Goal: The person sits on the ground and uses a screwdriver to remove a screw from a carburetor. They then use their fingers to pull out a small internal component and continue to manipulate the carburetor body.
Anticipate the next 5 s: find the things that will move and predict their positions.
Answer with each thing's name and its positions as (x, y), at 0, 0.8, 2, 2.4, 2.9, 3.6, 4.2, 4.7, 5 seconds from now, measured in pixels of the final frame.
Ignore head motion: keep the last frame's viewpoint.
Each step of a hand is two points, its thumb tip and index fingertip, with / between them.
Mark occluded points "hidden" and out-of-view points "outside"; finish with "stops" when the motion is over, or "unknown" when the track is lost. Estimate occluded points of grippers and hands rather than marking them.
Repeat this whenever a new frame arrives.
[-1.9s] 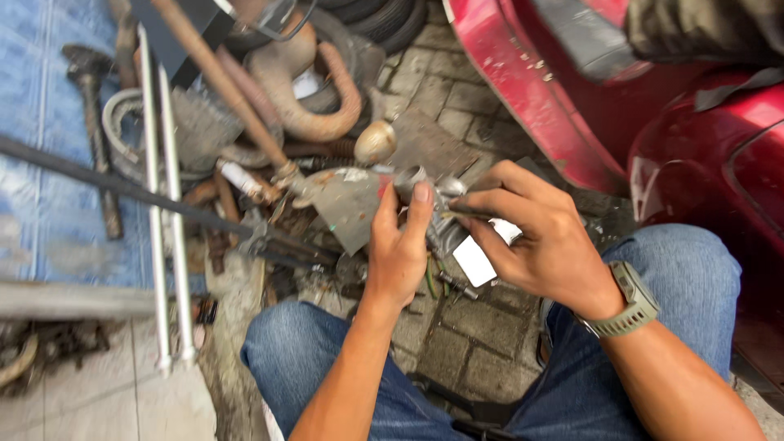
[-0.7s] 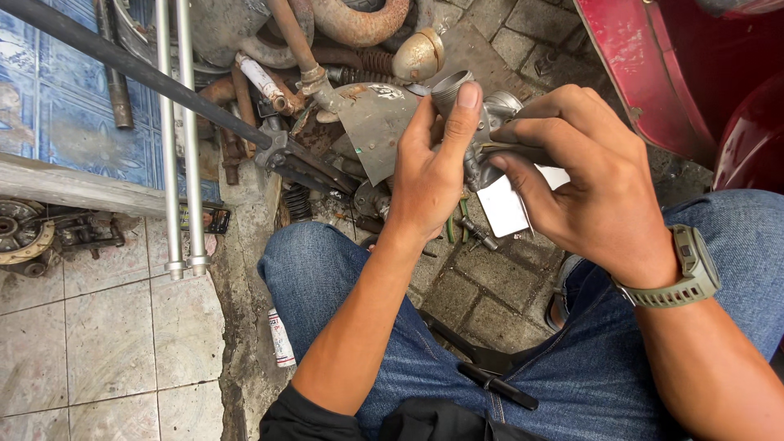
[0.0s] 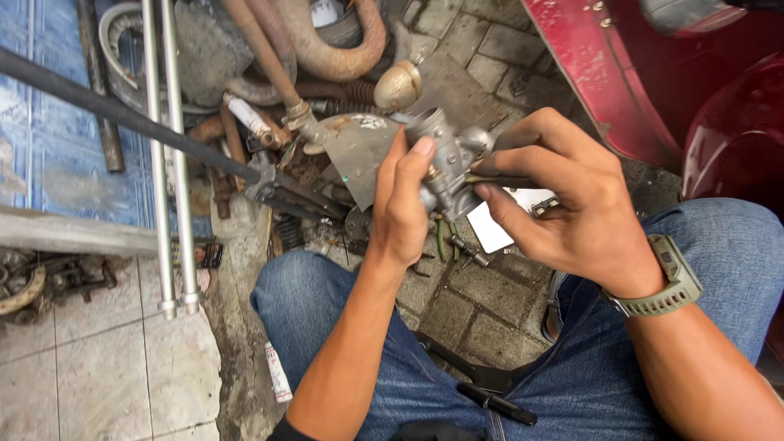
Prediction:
silver metal carburetor body: (447, 165) (477, 152) (493, 157) (480, 163) (479, 168) stops
folded dark gray sandpaper: (492, 180) (509, 184) hidden (534, 192) (520, 200) (520, 198) (532, 192) stops
left hand: (427, 141)/(452, 131) (458, 134)/(481, 103) (493, 146)/(496, 133) (465, 137)/(475, 125) (474, 142)/(472, 144) stops
right hand: (479, 182)/(483, 168) (502, 224)/(511, 169) (559, 196)/(513, 196) (528, 198)/(524, 183) (514, 210)/(512, 189) (521, 208)/(517, 191) (531, 201)/(526, 190) (517, 207)/(509, 195) (522, 200)/(528, 186)

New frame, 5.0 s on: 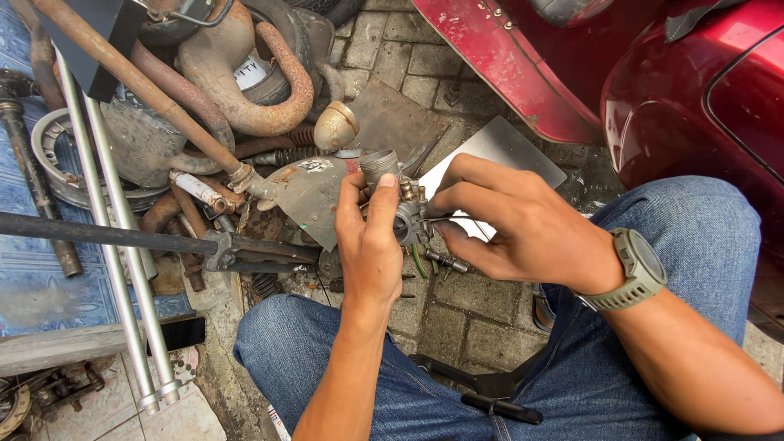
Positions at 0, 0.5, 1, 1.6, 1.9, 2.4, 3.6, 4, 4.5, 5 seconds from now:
silver metal carburetor body: (402, 205) (406, 203) (403, 201) (395, 199) (380, 197) (382, 195) (365, 201) stops
folded dark gray sandpaper: (448, 218) (457, 217) (458, 213) (458, 208) (444, 202) (435, 205) (435, 231) (430, 237) (433, 243) hidden
left hand: (384, 180)/(390, 183) (390, 181)/(393, 179) (386, 179)/(387, 183) (376, 179)/(381, 151) (356, 175)/(359, 170) (357, 173)/(359, 178) (331, 181)/(335, 175) (327, 188)/(328, 173) (328, 188)/(334, 179) (335, 190)/(324, 168)
right hand: (438, 227)/(439, 213) (433, 220)/(448, 212) (439, 237)/(433, 233) (436, 208)/(446, 202) (431, 206)/(445, 203) (416, 208)/(446, 212) (419, 225)/(435, 226) (412, 231)/(411, 217) (402, 252)/(398, 226) (403, 234)/(395, 226)

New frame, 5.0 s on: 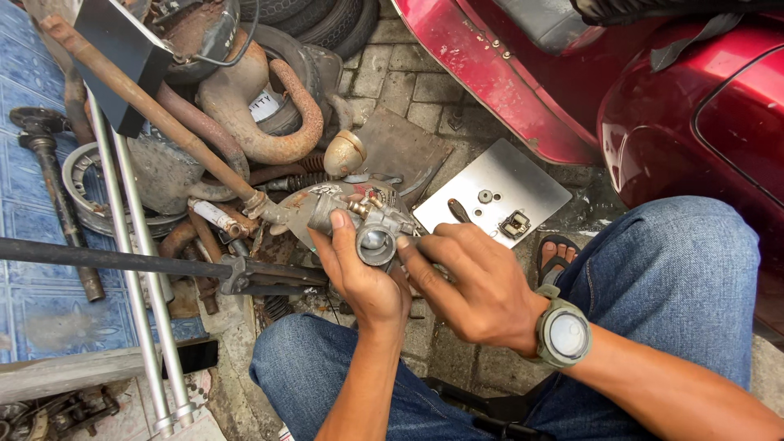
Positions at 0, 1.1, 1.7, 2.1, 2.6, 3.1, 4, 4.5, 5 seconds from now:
silver metal carburetor body: (370, 229) (375, 231) (375, 231) (369, 235) (369, 248) (380, 252) (397, 254) (402, 236) (404, 236)
folded dark gray sandpaper: hidden (465, 238) (438, 237) (442, 227) (443, 231) (448, 231) (477, 233) (477, 216) hidden
left hand: (343, 214)/(333, 193) (333, 224)/(337, 199) (340, 230)/(339, 204) (352, 255)/(324, 224) (370, 270)/(329, 248) (388, 274)/(340, 255) (416, 286)/(352, 257) (420, 281)/(353, 206) (428, 281)/(360, 207)
right hand: (407, 255)/(399, 247) (453, 233)/(446, 234) (427, 248)/(426, 235) (445, 231)/(445, 225) (427, 242)/(458, 249) (433, 238)/(465, 253) (455, 208)/(466, 206) (448, 222)/(449, 213) (482, 223)/(449, 222)

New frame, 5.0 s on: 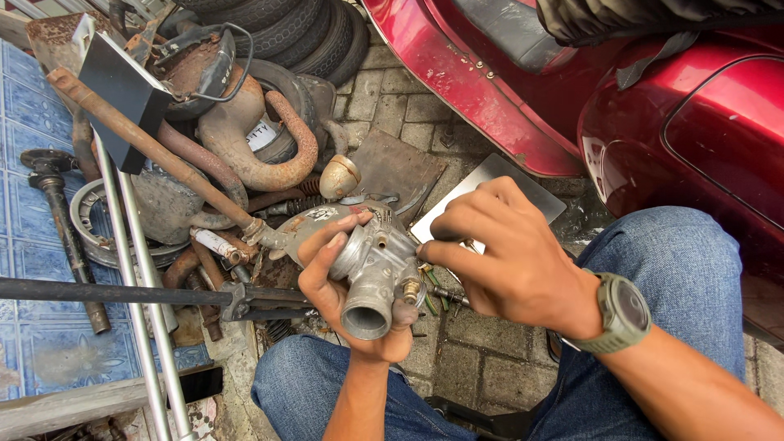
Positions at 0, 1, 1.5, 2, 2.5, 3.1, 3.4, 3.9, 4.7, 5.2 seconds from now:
silver metal carburetor body: (380, 267) (386, 267) (392, 268) (404, 270) (409, 275) (397, 278) (396, 276) (400, 266) (401, 280) (397, 281)
folded dark gray sandpaper: hidden hidden (445, 247) (454, 253) (449, 253) (453, 245) (464, 257) (460, 253) (452, 252) (449, 247)
left hand: (403, 310)/(338, 242) (410, 314)/(351, 243) (416, 349)/(355, 249) (430, 352)/(371, 252) (441, 324)/(381, 258) (420, 339)/(357, 259) (419, 324)/(362, 257) (426, 340)/(367, 244) (416, 316)/(380, 259) (412, 313)/(373, 258)
right hand: (456, 250)/(427, 249) (448, 243)/(453, 246) (425, 254)/(443, 256) (434, 262)/(452, 267) (436, 266)/(455, 272) (445, 260)/(447, 258) (437, 261)/(447, 255) (435, 257)/(448, 256) (429, 258)/(465, 267) (423, 251)/(456, 266)

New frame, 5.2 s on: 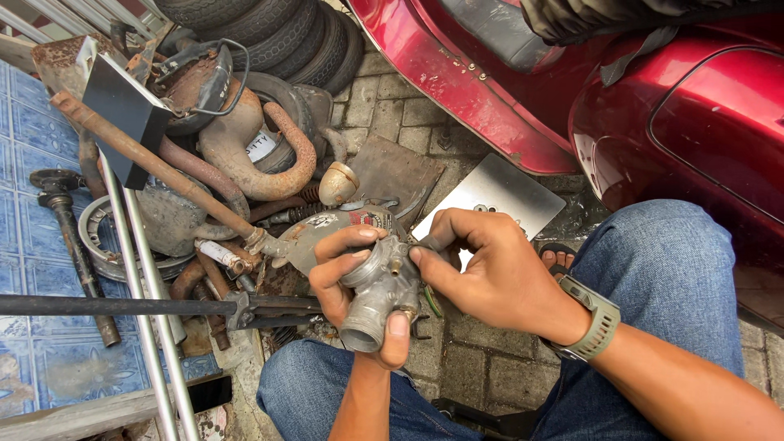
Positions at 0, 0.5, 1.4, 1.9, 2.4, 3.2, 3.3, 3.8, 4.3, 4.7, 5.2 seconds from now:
silver metal carburetor body: (385, 283) (360, 270) (372, 272) (373, 273) (381, 274) (384, 271) (383, 270) (383, 270) (386, 265) (389, 270) (391, 269)
folded dark gray sandpaper: (437, 249) (413, 244) hidden hidden (447, 233) (439, 259) (430, 260) (433, 259) hidden hidden hidden
left hand: (400, 314)/(361, 262) (322, 280)/(344, 223) (332, 263)/(367, 227) (340, 262)/(371, 227) (344, 266)/(376, 229) (364, 263)/(375, 229) (363, 262)/(370, 228) (362, 263)/(371, 227) (361, 251)/(376, 227) (357, 248)/(377, 227) (360, 244)/(386, 228)
right hand: (413, 253)/(445, 267) (433, 243)/(415, 238) (452, 268)/(415, 265) (442, 274)/(412, 278) (438, 240)/(436, 231) (417, 265)/(424, 260) (417, 267)/(425, 261) (419, 260)/(425, 259) (423, 255)/(417, 249) (451, 222)/(428, 230) (442, 246)/(424, 241)

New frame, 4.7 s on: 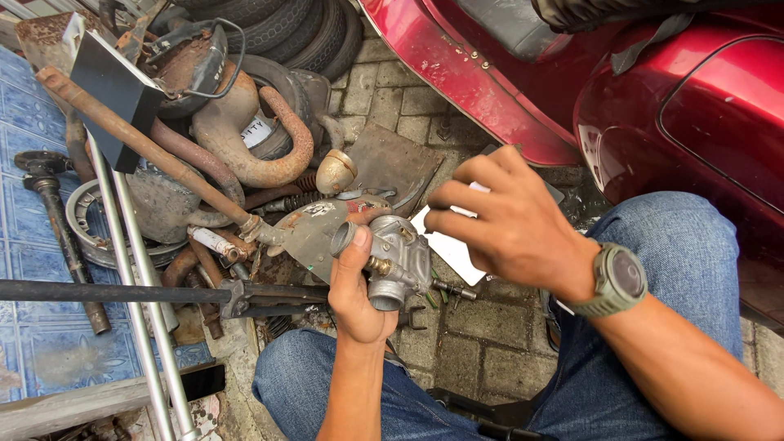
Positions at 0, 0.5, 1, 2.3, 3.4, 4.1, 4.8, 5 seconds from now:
left hand: (359, 235)/(379, 214) (362, 231)/(388, 216) (359, 232)/(394, 217) (365, 236)/(378, 215) (376, 247)/(374, 215) (385, 275)/(374, 223) (355, 258)/(380, 214) (349, 242)/(390, 213)
right hand: (458, 209)/(434, 218) (450, 233)/(429, 229) (447, 244)/(427, 236) (432, 236)/(427, 237) (428, 237)/(440, 240) (436, 229)/(445, 228) (435, 230)/(434, 219) (431, 240)/(431, 225)

